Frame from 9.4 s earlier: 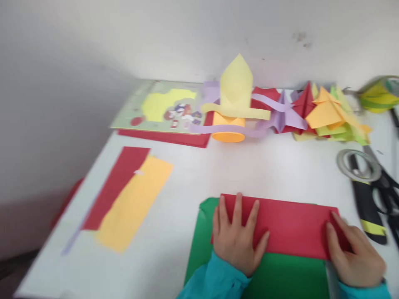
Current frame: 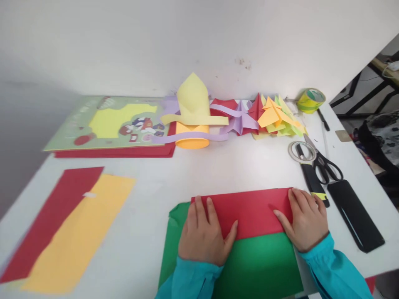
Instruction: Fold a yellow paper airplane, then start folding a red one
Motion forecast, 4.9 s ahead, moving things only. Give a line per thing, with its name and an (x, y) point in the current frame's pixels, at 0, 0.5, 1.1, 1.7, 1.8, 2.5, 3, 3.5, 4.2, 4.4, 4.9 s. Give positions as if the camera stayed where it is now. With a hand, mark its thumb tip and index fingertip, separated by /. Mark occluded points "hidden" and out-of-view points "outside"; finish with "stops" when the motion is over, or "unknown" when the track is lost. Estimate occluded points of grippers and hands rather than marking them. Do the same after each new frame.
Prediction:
left hand: (234, 219)/(210, 198) (233, 220)/(210, 199) (249, 223)/(210, 198) (251, 228)/(209, 198) (251, 229)/(210, 197) (237, 234)/(210, 200) (212, 236)/(206, 201) (193, 239)/(201, 204) (246, 232)/(212, 196) (252, 224)/(215, 194) (250, 230)/(214, 195)
right hand: (278, 208)/(290, 191) (276, 212)/(289, 190) (262, 219)/(289, 188) (263, 223)/(291, 190) (263, 222)/(291, 190) (270, 226)/(292, 190) (285, 223)/(292, 190) (295, 218)/(292, 190) (265, 220)/(290, 192) (259, 219)/(289, 192) (260, 225)/(289, 191)

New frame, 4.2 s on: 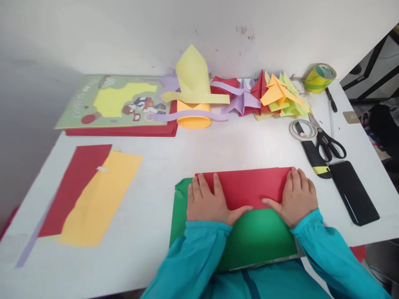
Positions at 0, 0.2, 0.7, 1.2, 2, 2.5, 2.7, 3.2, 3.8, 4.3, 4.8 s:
left hand: (246, 207)/(213, 174) (251, 201)/(216, 172) (249, 205)/(215, 173) (233, 206)/(211, 176) (242, 200)/(211, 174) (259, 199)/(226, 170) (265, 201)/(235, 172) (239, 204)/(206, 181) (196, 208)/(168, 196) (175, 215)/(153, 201) (244, 227)/(238, 198)

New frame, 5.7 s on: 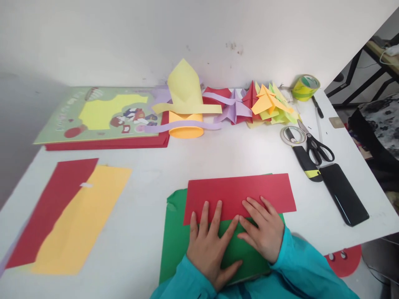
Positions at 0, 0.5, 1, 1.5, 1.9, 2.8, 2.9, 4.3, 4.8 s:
red paper sheet folded lengthwise: (241, 197) (241, 198) (236, 191) (231, 181) (234, 174) (231, 170) stops
left hand: (233, 253)/(239, 215) (224, 251)/(234, 218) (205, 242)/(200, 215) (239, 221)/(231, 200) (243, 215)/(233, 193) (227, 203)/(229, 189) (223, 201)/(226, 190) (225, 204)/(231, 187) (225, 204)/(230, 188)
right hand: (237, 230)/(238, 219) (273, 216)/(270, 219) (271, 211)/(267, 205) (238, 208)/(236, 197) (235, 208)/(234, 192) (242, 189)/(240, 188) (245, 188)/(244, 188) (238, 195)/(232, 189) (242, 190)/(239, 189)

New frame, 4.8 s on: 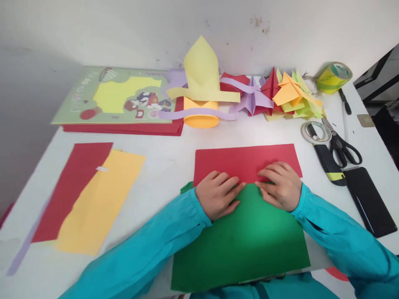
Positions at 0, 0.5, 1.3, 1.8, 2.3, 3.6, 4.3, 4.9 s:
red paper sheet folded lengthwise: (247, 164) (246, 150) stops
left hand: (240, 199)/(245, 184) (245, 186)/(246, 166) (243, 185)/(247, 165) (240, 184)/(244, 166) (223, 175)/(232, 169) (184, 176)/(203, 175) (195, 178)/(203, 176) (244, 182)/(244, 163)
right hand: (259, 187)/(255, 186) (257, 173)/(251, 167) (255, 170)/(248, 166) (258, 170)/(251, 166) (270, 168)/(264, 166) (296, 161)/(292, 164) (296, 161)/(289, 159) (252, 172)/(247, 164)

